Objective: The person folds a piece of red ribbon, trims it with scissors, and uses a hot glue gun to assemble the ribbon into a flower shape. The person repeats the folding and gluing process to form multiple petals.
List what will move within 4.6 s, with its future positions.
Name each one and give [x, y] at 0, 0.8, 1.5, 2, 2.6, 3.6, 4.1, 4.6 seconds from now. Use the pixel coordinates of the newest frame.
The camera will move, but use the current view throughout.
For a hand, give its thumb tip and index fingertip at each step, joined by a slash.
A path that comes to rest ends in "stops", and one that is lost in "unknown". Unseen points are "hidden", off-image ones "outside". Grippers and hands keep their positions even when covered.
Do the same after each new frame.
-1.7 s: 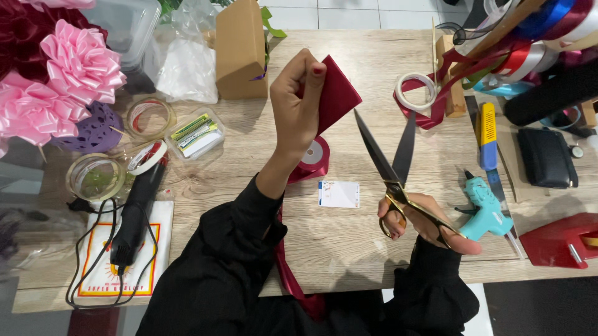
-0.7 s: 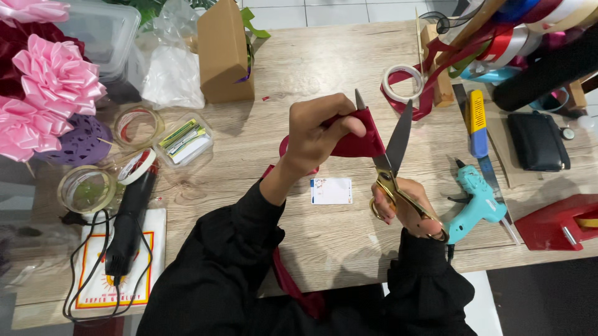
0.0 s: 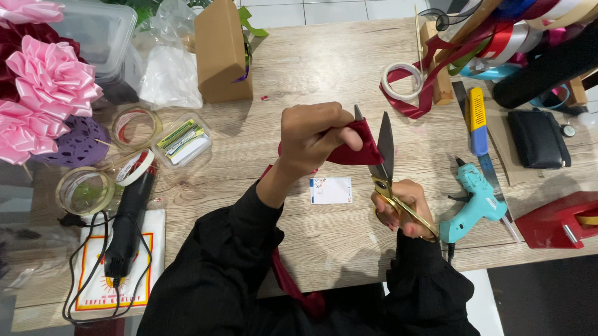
gold-handled scissors: [383, 182] [391, 185] [391, 185] [392, 184] [392, 183] [444, 148] [460, 144] [463, 144]
folded stack of red ribbon: [359, 147] [371, 157] [375, 161] [375, 159] [374, 159] [374, 155] [395, 159] [393, 156]
left hand: [363, 138]/[351, 133] [377, 154]/[362, 148] [381, 154]/[362, 149] [384, 149]/[361, 150] [385, 147]/[367, 150] [386, 139]/[372, 146] [407, 141]/[395, 151] [402, 128]/[394, 145]
right hand: [410, 236]/[382, 212] [443, 239]/[383, 213] [426, 238]/[386, 213] [426, 234]/[387, 214] [432, 232]/[388, 211] [433, 165]/[408, 178] [383, 173]/[421, 150] [398, 159]/[427, 154]

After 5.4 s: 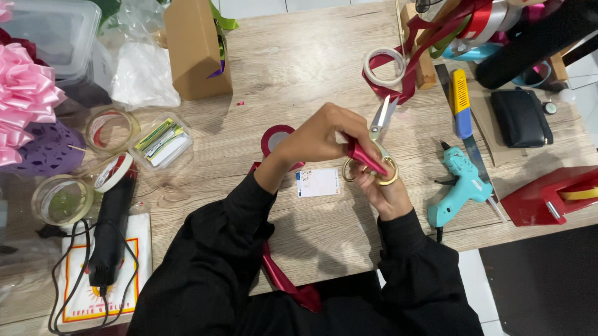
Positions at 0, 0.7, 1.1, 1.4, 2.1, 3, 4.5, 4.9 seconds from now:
gold-handled scissors: [376, 133] [462, 136] [459, 137] [455, 134] [465, 139] [472, 148] [346, 160] [350, 156]
folded stack of red ribbon: [366, 157] [364, 148] [369, 146] [369, 145] [374, 150] [375, 143] [297, 80] [310, 92]
left hand: [371, 157]/[380, 162] [373, 149]/[376, 137] [383, 124]/[383, 132] [382, 123]/[384, 131] [386, 127]/[391, 133] [378, 114]/[372, 137] [286, 47]/[299, 72] [302, 57]/[299, 86]
right hand: [376, 154]/[368, 150] [379, 148]/[421, 144] [381, 145]/[421, 143] [384, 147]/[418, 143] [393, 143]/[425, 142] [385, 143]/[426, 147] [401, 220]/[328, 181] [403, 214]/[331, 181]

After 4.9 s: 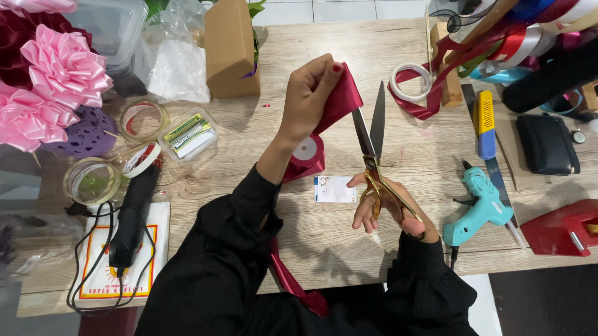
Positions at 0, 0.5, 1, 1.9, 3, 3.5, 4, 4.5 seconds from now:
gold-handled scissors: [372, 164] [378, 169] [384, 173] [380, 179] [388, 179] [398, 178] [396, 140] [385, 147]
folded stack of red ribbon: [340, 98] [350, 120] [360, 134] [360, 143] [370, 154] [373, 161] [360, 135] [362, 130]
left hand: [337, 64]/[330, 92] [356, 93]/[350, 107] [371, 118]/[355, 122] [372, 129]/[359, 131] [380, 146]/[384, 132] [394, 159]/[400, 143] [373, 116]/[359, 125] [377, 108]/[364, 123]
right hand: [423, 226]/[350, 187] [432, 245]/[349, 179] [444, 251]/[360, 194] [403, 233]/[366, 211] [418, 234]/[371, 209] [412, 226]/[383, 218] [373, 170]/[385, 166] [379, 173]/[394, 151]

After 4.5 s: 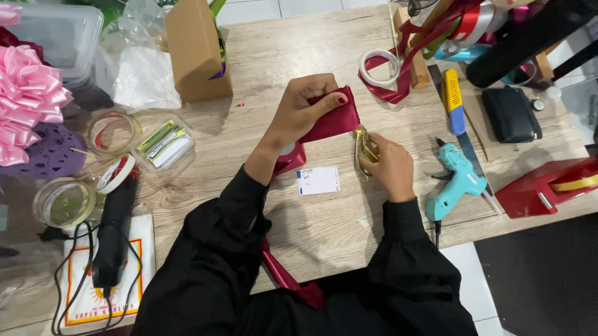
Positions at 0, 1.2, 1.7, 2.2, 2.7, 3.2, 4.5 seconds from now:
spool of red satin ribbon: [289, 150] [289, 150] [289, 150] [282, 143] [217, 104] [227, 106] [223, 109]
folded stack of red ribbon: [334, 117] [336, 123] [334, 119] [335, 117] [303, 133] [299, 141] [293, 151]
left hand: [345, 94]/[335, 110] [356, 109]/[339, 119] [320, 104]/[322, 96] [294, 158]/[295, 128] [273, 170]/[253, 129] [210, 116]/[212, 114] [293, 150]/[293, 138]
right hand: [358, 160]/[370, 137] [342, 128]/[345, 131] [347, 124]/[348, 121] [348, 121]/[349, 119] [315, 135]/[315, 133] [314, 152]/[309, 144] [302, 146]/[304, 139]

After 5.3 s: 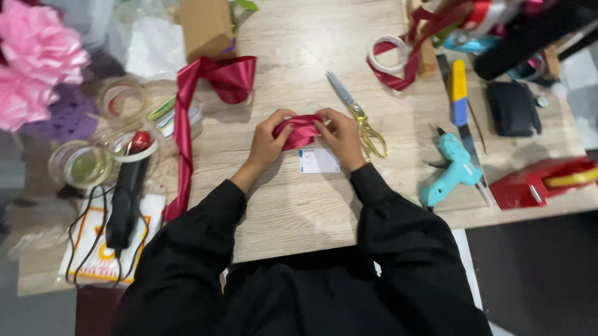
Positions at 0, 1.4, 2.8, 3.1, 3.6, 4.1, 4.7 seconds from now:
turquoise hot glue gun: [458, 163] [458, 163] [422, 156] [413, 153] [399, 148] [372, 120] [345, 119]
folded stack of red ribbon: [298, 131] [299, 121] [306, 119] [301, 121] [294, 126] [285, 128] [279, 126]
left hand: [293, 123]/[299, 113] [285, 122]/[285, 114] [286, 123]/[286, 118] [286, 125]/[287, 118] [289, 123]/[289, 117] [286, 116]/[285, 112] [273, 101]/[279, 97]
right hand: [314, 123]/[314, 115] [365, 146]/[371, 127] [407, 187]/[437, 170] [400, 180]/[436, 173] [394, 180]/[392, 170] [347, 157]/[352, 130] [328, 130]/[326, 130]

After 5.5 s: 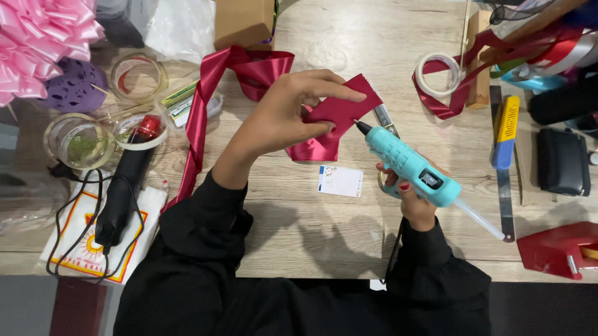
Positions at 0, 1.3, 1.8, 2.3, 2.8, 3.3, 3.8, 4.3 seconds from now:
turquoise hot glue gun: [411, 166] [409, 164] [403, 168] [404, 168] [400, 144] [357, 156] [367, 169] [367, 169]
single piece of red ribbon: [344, 106] [341, 111] [342, 112] [344, 114] [331, 100] [349, 124] [357, 142] [348, 144]
left hand: [331, 126]/[361, 99] [328, 127]/[359, 102] [327, 132]/[361, 104] [327, 134]/[362, 108] [316, 121]/[343, 100] [329, 144]/[349, 107] [338, 162]/[365, 130] [351, 121]/[353, 108]
right hand: [395, 182]/[384, 168] [394, 178]/[386, 167] [389, 181]/[382, 168] [391, 182]/[383, 167] [389, 165]/[399, 146] [367, 176]/[370, 140] [390, 140]/[395, 111] [381, 124]/[383, 125]

